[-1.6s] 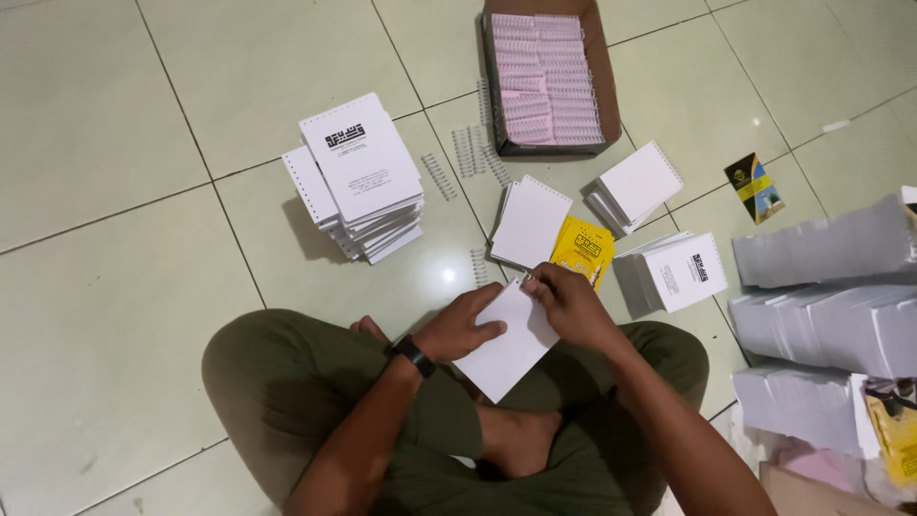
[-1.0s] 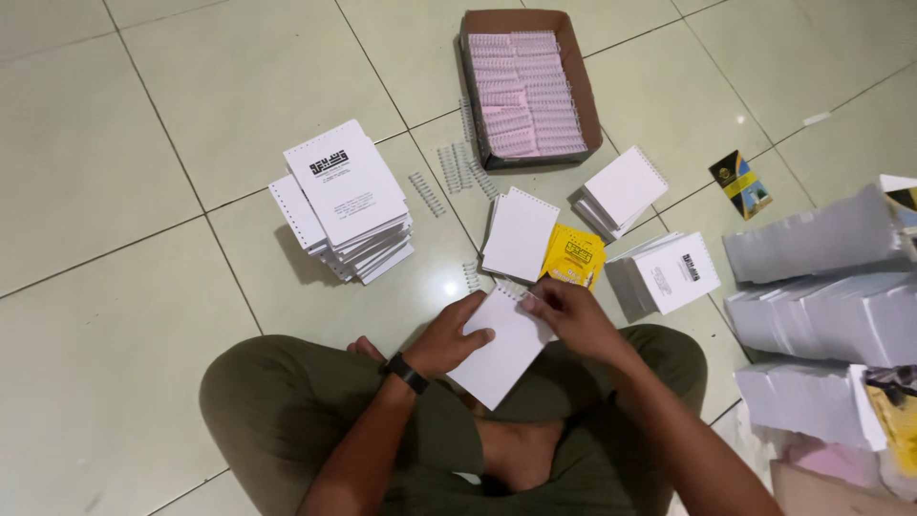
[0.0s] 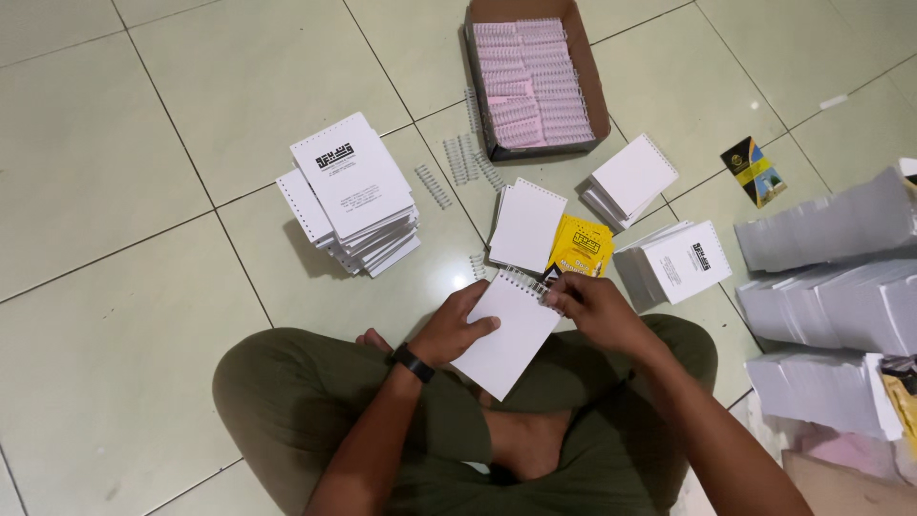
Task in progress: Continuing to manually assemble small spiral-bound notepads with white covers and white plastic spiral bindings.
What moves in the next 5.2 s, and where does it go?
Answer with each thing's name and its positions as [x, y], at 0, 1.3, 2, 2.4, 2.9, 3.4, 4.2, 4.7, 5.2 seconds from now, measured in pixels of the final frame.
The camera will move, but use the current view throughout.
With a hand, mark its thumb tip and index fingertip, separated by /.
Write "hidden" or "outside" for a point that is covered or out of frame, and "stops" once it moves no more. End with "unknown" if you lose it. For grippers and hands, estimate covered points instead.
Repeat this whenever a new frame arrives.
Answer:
white spiral notepad: [506, 335] [507, 347] [509, 353] [507, 352] [506, 344] [527, 342] [642, 183] [641, 179] [632, 183]
white spiral binding coil: [527, 284] [529, 295] [540, 306] [534, 302] [533, 295] [559, 291] [674, 148] [678, 144] hidden
left hand: [505, 324]/[508, 293] [508, 333]/[507, 297] [514, 339]/[514, 303] [512, 339]/[508, 295] [506, 331]/[503, 293] [528, 323]/[532, 296] [646, 158]/[603, 154] [632, 178]/[612, 153] [464, 302]/[474, 294]
right hand: [549, 294]/[552, 299] [529, 306]/[531, 293] [534, 328]/[545, 311] [531, 313]/[538, 305] [545, 317]/[551, 302] [555, 315]/[557, 303] [653, 159]/[661, 187] [651, 165]/[669, 189] [603, 281]/[593, 268]

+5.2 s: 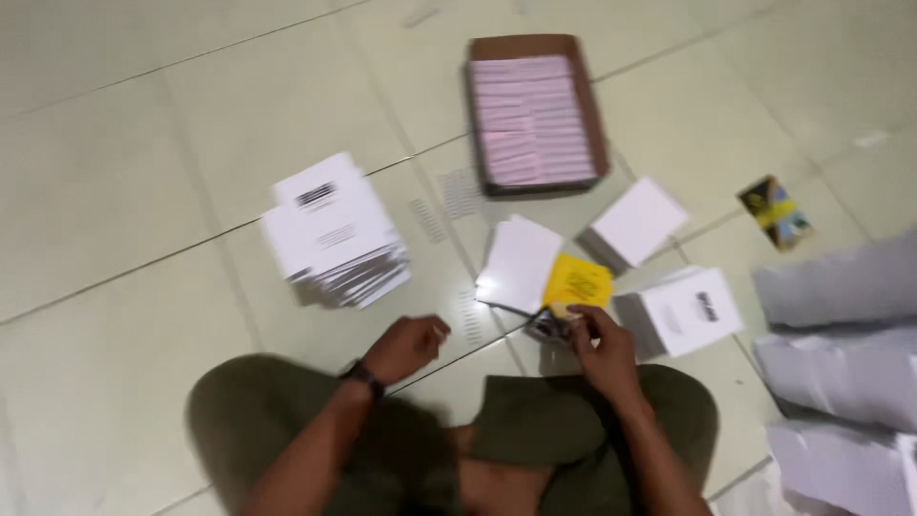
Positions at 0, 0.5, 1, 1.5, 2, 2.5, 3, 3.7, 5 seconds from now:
block of punched white pages with logo: [330, 212] [297, 222] [303, 218] [432, 308] [444, 350] [445, 353] [430, 341] [429, 345] [446, 332]
yellow printed cover: [573, 294] [573, 294] [573, 294] [573, 294] [573, 294] [573, 294] [573, 294] [573, 294] [527, 283]
left hand: [434, 343]/[446, 334] [407, 308]/[414, 307] [408, 306]/[416, 302] [396, 308]/[416, 292] [425, 367]/[407, 339] [427, 367]/[411, 337] [408, 353]/[391, 326] [416, 354]/[405, 332] [436, 328]/[431, 304]
right hand: [581, 323]/[571, 309] [290, 251]/[336, 217] [296, 250]/[336, 218] [419, 349]/[442, 314] [453, 369]/[461, 360] [459, 378]/[463, 367] [451, 363]/[449, 360] [441, 386]/[449, 350] [548, 350]/[529, 305]

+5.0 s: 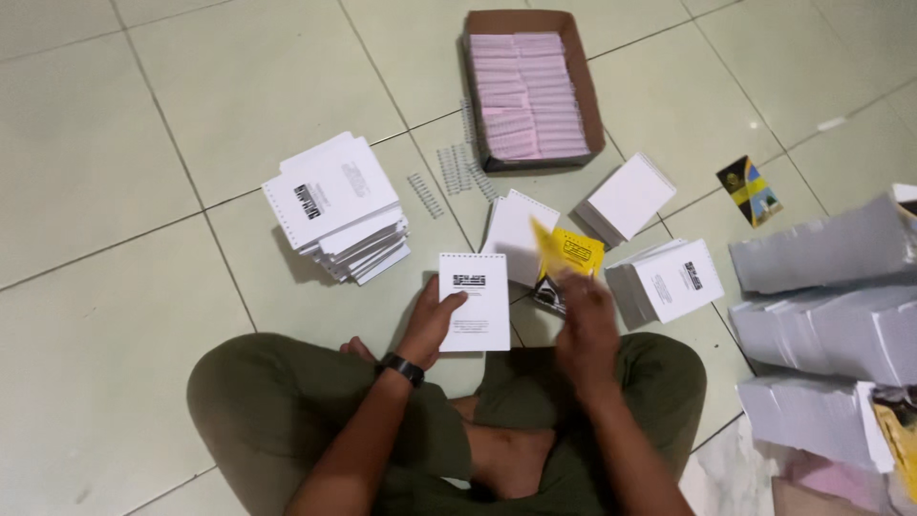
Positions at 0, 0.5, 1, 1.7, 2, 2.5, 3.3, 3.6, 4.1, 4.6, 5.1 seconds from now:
block of punched white pages with logo: [473, 301] [441, 290] [439, 291] [458, 289] [422, 288] [417, 290] [407, 297] [429, 311] [481, 344] stops
yellow printed cover: [552, 255] [444, 283] [442, 286] hidden hidden hidden hidden hidden hidden hidden hidden
blank white punched cover: [520, 229] [520, 229] [515, 244] [460, 283] [423, 292] [418, 292] [407, 296] [429, 310] [481, 343] [481, 348] [479, 350]
white spiral binding coil: [469, 282] [469, 282] [469, 282] [469, 282] [469, 282] [469, 282] [468, 282] [472, 301] [546, 294] [519, 303] [512, 306]
left hand: [470, 294]/[461, 272] [433, 277]/[425, 270] [434, 277]/[425, 273] [450, 290]/[440, 273] [408, 298]/[399, 274] [403, 297]/[379, 281] [401, 299]/[366, 280] [425, 311]/[396, 282] [481, 335]/[462, 295] [492, 337]/[476, 299] [489, 338]/[477, 296]
right hand: [577, 318]/[562, 273] [504, 283]/[500, 259] [523, 279]/[512, 266] [466, 311]/[478, 272] [436, 302]/[442, 297] [434, 309]/[437, 294] [473, 305]/[483, 293] [470, 313]/[478, 289] [542, 302]/[544, 280] [511, 305]/[517, 292] [500, 304]/[500, 289]

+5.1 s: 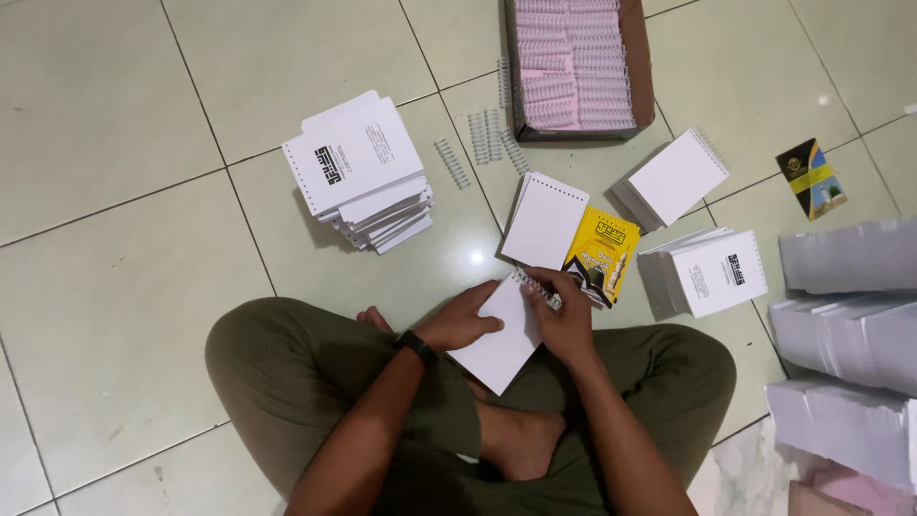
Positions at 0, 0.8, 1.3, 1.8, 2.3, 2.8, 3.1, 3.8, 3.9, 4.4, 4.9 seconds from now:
block of punched white pages with logo: [500, 333] [506, 351] [511, 350] [507, 341] [509, 343] [508, 342] [505, 343] [501, 333] stops
blank white punched cover: [500, 333] [506, 351] [511, 350] [507, 341] [509, 343] [508, 342] [505, 343] [501, 333] stops
white spiral binding coil: [537, 288] [547, 313] [555, 316] [539, 292] [542, 295] [542, 294] [541, 294] [540, 288] stops
left hand: [512, 322]/[502, 276] [522, 340]/[521, 293] [522, 335]/[524, 290] [510, 330]/[515, 286] [512, 330]/[516, 285] [513, 329]/[514, 285] [512, 327]/[515, 282] [505, 322]/[504, 275] [505, 320]/[505, 273] [509, 316]/[508, 272] [495, 317]/[511, 286]
right hand: [526, 286]/[527, 271] [527, 304]/[524, 295] [528, 296]/[528, 295] [528, 296]/[531, 287] [536, 287]/[531, 292] [528, 293]/[541, 296] [529, 291]/[542, 297] [537, 293]/[543, 292] [537, 296]/[543, 299] [538, 294]/[547, 297] [551, 293]/[551, 308]

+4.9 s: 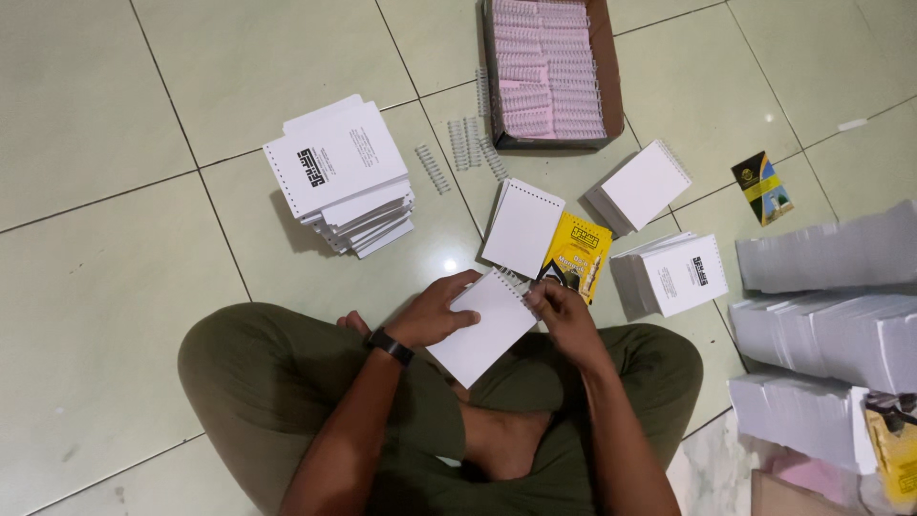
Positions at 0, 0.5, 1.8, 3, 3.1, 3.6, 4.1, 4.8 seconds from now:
block of punched white pages with logo: [483, 328] [482, 326] [486, 344] [484, 335] [485, 333] [490, 338] [493, 298] [478, 278]
blank white punched cover: [483, 328] [482, 326] [486, 344] [484, 335] [485, 333] [490, 338] [493, 298] [478, 278]
white spiral binding coil: [514, 288] [513, 282] [515, 297] [518, 292] [519, 292] [519, 291] [506, 258] [485, 240]
left hand: [477, 317]/[491, 286] [480, 314]/[490, 279] [492, 330]/[496, 285] [489, 324]/[486, 277] [489, 323]/[490, 277] [490, 330]/[496, 287] [483, 300]/[481, 269] [465, 289]/[453, 277]
right hand: [530, 292]/[529, 308] [526, 297]/[533, 296] [517, 307]/[514, 292] [521, 314]/[528, 308] [520, 312]/[528, 306] [517, 302]/[522, 294] [507, 308]/[515, 282] [490, 304]/[494, 291]

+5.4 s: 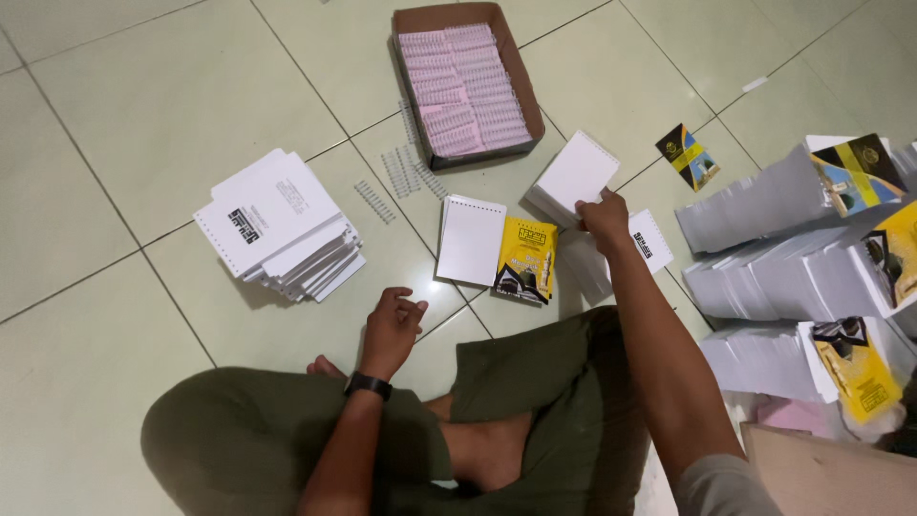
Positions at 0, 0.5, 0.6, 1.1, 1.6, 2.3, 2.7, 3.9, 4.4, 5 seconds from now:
block of punched white pages with logo: [268, 215] [268, 215] [268, 215] [264, 213] [252, 212] [260, 202] [256, 198] [419, 298] [419, 303] [423, 307]
left hand: [423, 302]/[411, 296] [422, 311]/[418, 303] [418, 315]/[417, 304] [410, 301]/[408, 294] [341, 293]/[335, 285] [213, 221]/[186, 216] [212, 224]/[189, 197] [386, 308]/[378, 289] [387, 312]/[369, 291] [397, 310]/[371, 285]
right hand: [578, 203]/[602, 191] [518, 200]/[540, 174] [445, 207]/[446, 193] [283, 221]/[313, 186] [272, 223]/[299, 188] [278, 217]/[303, 184] [262, 217]/[291, 177] [437, 313]/[444, 303] [441, 318]/[467, 274] [450, 314]/[447, 293]

